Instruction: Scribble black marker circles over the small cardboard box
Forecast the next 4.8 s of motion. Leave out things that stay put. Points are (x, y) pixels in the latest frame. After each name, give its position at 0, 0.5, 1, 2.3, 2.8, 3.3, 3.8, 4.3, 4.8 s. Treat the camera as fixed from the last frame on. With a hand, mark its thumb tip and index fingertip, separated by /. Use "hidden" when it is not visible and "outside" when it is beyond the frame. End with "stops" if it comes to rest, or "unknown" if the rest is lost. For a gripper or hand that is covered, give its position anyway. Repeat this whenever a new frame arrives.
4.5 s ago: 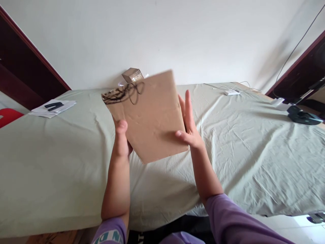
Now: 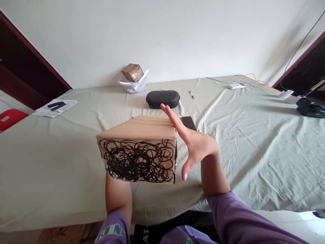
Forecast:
cardboard box with black scribbles: hidden (132, 123) (146, 114) (151, 123) (151, 123) (152, 123) (159, 124) stops
black marker: hidden hidden hidden (173, 127) (172, 119) (175, 112) (183, 119) (179, 124) (176, 122)
right hand: (179, 180)/(164, 105) (155, 154)/(163, 96) (166, 144)/(170, 93) (172, 119)/(171, 113) (173, 123)/(172, 124) (173, 113)/(171, 114) (170, 112)/(171, 111) (167, 118)/(165, 121) (165, 115)/(164, 116)

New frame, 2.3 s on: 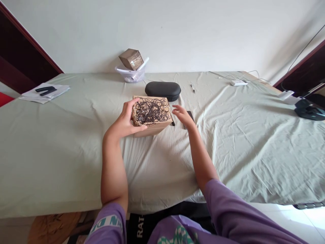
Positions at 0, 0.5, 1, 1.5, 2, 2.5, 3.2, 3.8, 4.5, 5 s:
cardboard box with black scribbles: (151, 115) (150, 116) (152, 115) (160, 116) (161, 119) (161, 118) (143, 112) stops
black marker: (173, 121) (172, 113) (176, 105) (187, 112) (182, 117) (178, 115) (174, 116) (166, 118) (174, 116) (175, 108)
black marker cap: hidden hidden hidden hidden hidden hidden (170, 122) (146, 113) (150, 121) (161, 105)
left hand: (146, 130)/(139, 99) (144, 129)/(136, 98) (144, 129)/(137, 98) (152, 136)/(144, 98) (156, 138)/(153, 101) (155, 138)/(149, 100) (134, 112)/(116, 94) (149, 110)/(146, 109) (156, 122)/(152, 122) (147, 112)/(139, 95)
right hand: (172, 112)/(172, 106) (173, 117)/(172, 117) (173, 106)/(171, 107) (172, 104)/(173, 103) (168, 111)/(167, 114) (167, 107)/(165, 108) (171, 122)/(170, 118) (153, 119)/(154, 111) (165, 112)/(160, 115) (169, 104)/(172, 109)

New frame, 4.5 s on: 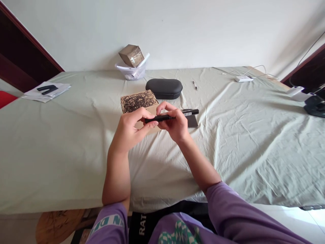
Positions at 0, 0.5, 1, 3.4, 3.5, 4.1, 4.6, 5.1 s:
cardboard box with black scribbles: (140, 108) (144, 112) (153, 110) hidden hidden (147, 109) (156, 112) (156, 111)
black marker: (175, 115) (176, 107) (168, 115) (176, 117) stops
black marker cap: (150, 121) (162, 103) hidden hidden hidden hidden hidden hidden
black smartphone: (191, 120) (191, 120) (191, 120) (139, 128) (139, 132) (168, 109) (198, 98) (190, 116)
left hand: (156, 122)/(152, 121) (147, 111)/(138, 94) (152, 117)/(133, 95) unknown
right hand: (166, 111)/(160, 114) (170, 103)/(173, 107) (166, 111)/(165, 113) (139, 139)/(134, 131) (138, 145)/(133, 133) (179, 102)/(160, 102) (210, 95)/(192, 91) (193, 109)/(189, 111)

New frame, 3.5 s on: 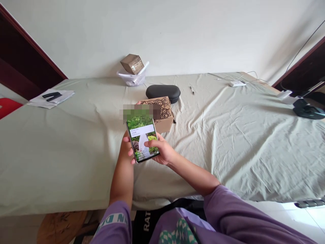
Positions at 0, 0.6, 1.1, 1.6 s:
cardboard box with black scribbles: hidden (148, 114) (156, 116) (156, 116)
black smartphone: (142, 134) (167, 113) (194, 103) (188, 119)
right hand: (143, 145)/(137, 135) (177, 108)/(160, 107) (204, 100)/(188, 97) (190, 113)/(187, 115)

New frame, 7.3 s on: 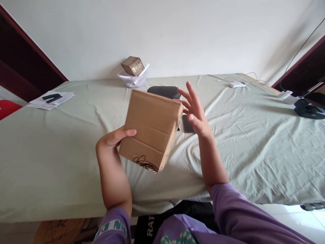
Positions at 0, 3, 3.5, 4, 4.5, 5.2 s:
cardboard box with black scribbles: (151, 131) (157, 119) (158, 120) stops
black marker: (178, 128) (178, 128) (183, 118) (186, 112) (185, 117) (182, 121)
left hand: (135, 130)/(142, 126) (152, 131)/(141, 100) (153, 130)/(147, 106) (156, 132)/(149, 105) (157, 134)/(147, 102) (157, 135)/(147, 102)
right hand: (187, 116)/(185, 82) (176, 122)/(174, 96) (171, 124)/(170, 121) (174, 112)/(173, 109) (172, 110)/(169, 110) (167, 122)/(170, 124)

